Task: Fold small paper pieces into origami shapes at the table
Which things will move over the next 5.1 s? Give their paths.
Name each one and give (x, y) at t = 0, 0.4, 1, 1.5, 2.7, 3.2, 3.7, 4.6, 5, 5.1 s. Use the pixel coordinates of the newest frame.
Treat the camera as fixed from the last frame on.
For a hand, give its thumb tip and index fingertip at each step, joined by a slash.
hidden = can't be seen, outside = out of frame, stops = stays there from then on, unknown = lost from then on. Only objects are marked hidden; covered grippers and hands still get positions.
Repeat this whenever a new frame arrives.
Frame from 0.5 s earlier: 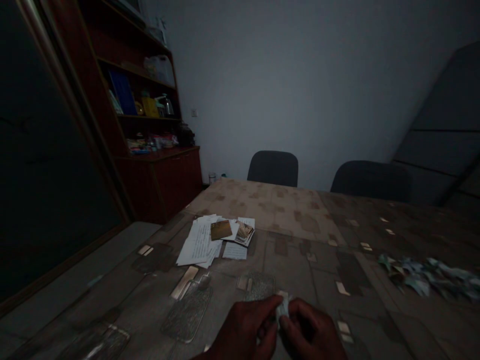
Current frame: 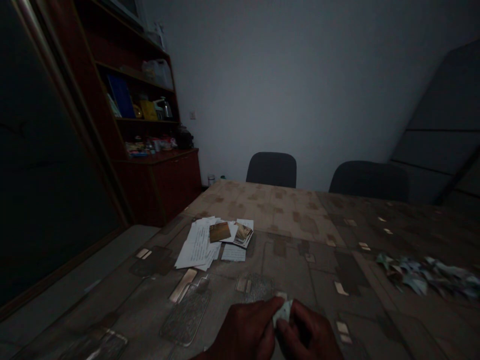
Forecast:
small folded origami paper: (283, 310) (283, 309) (284, 306) (281, 311) (277, 307) (274, 309) (273, 308) (272, 300) stops
left hand: (269, 325)/(289, 304) (269, 323)/(291, 308) (271, 313)/(279, 317) (277, 314)/(273, 321) (261, 323)/(268, 330) (259, 318)/(264, 312) (260, 313)/(271, 311) (263, 317)/(269, 315) stops
right hand: (279, 318)/(279, 330) (279, 320)/(278, 328) (284, 313)/(279, 325) (289, 305)/(287, 326) (275, 314)/(276, 304) (276, 310)/(273, 306) (278, 305)/(273, 305) (276, 312)/(271, 298) stops

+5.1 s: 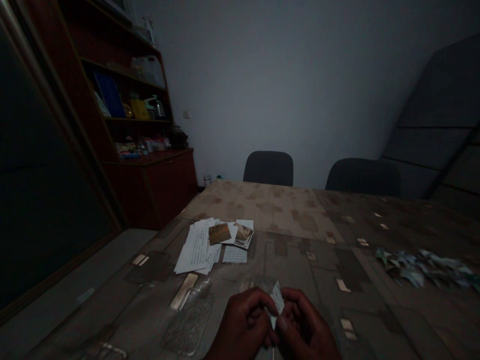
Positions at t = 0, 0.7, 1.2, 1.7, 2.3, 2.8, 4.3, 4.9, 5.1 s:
left hand: (269, 320)/(276, 318) (266, 322)/(278, 323) (266, 323)/(277, 323) (267, 319)/(275, 315) (278, 327)/(277, 319) (278, 329)/(278, 321) (273, 329)/(280, 320) (273, 323)/(280, 319) (275, 328)/(279, 319)

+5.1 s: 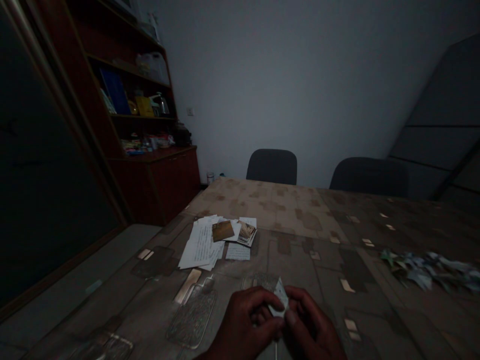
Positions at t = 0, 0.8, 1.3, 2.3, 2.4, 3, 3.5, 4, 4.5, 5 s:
small folded origami paper: (280, 299) (280, 297) (280, 299) (279, 305) (280, 304) (277, 308) stops
left hand: (278, 325)/(282, 317) (279, 318)/(282, 317) (275, 321)/(283, 315) (276, 300)/(279, 292) (275, 299)/(279, 291) (273, 296)/(276, 293) (280, 307)/(277, 293) (281, 307)/(277, 295) (281, 315)/(277, 294) (269, 318)/(277, 294)
right hand: (287, 307)/(278, 298) (286, 308)/(279, 297) (285, 307)/(277, 297) (285, 308)/(274, 301) (286, 305)/(275, 301) (284, 307)/(281, 313) (291, 301)/(285, 309) (284, 305)/(281, 312) (292, 299)/(288, 310) (288, 318)/(281, 308)

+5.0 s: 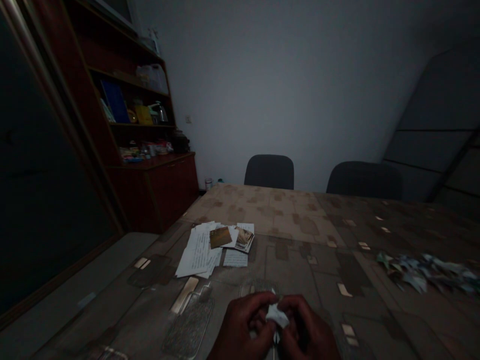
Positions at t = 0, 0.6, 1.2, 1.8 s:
left hand: (267, 327)/(275, 300) (270, 329)/(276, 295) (278, 327)/(289, 311) (290, 334)/(291, 310)

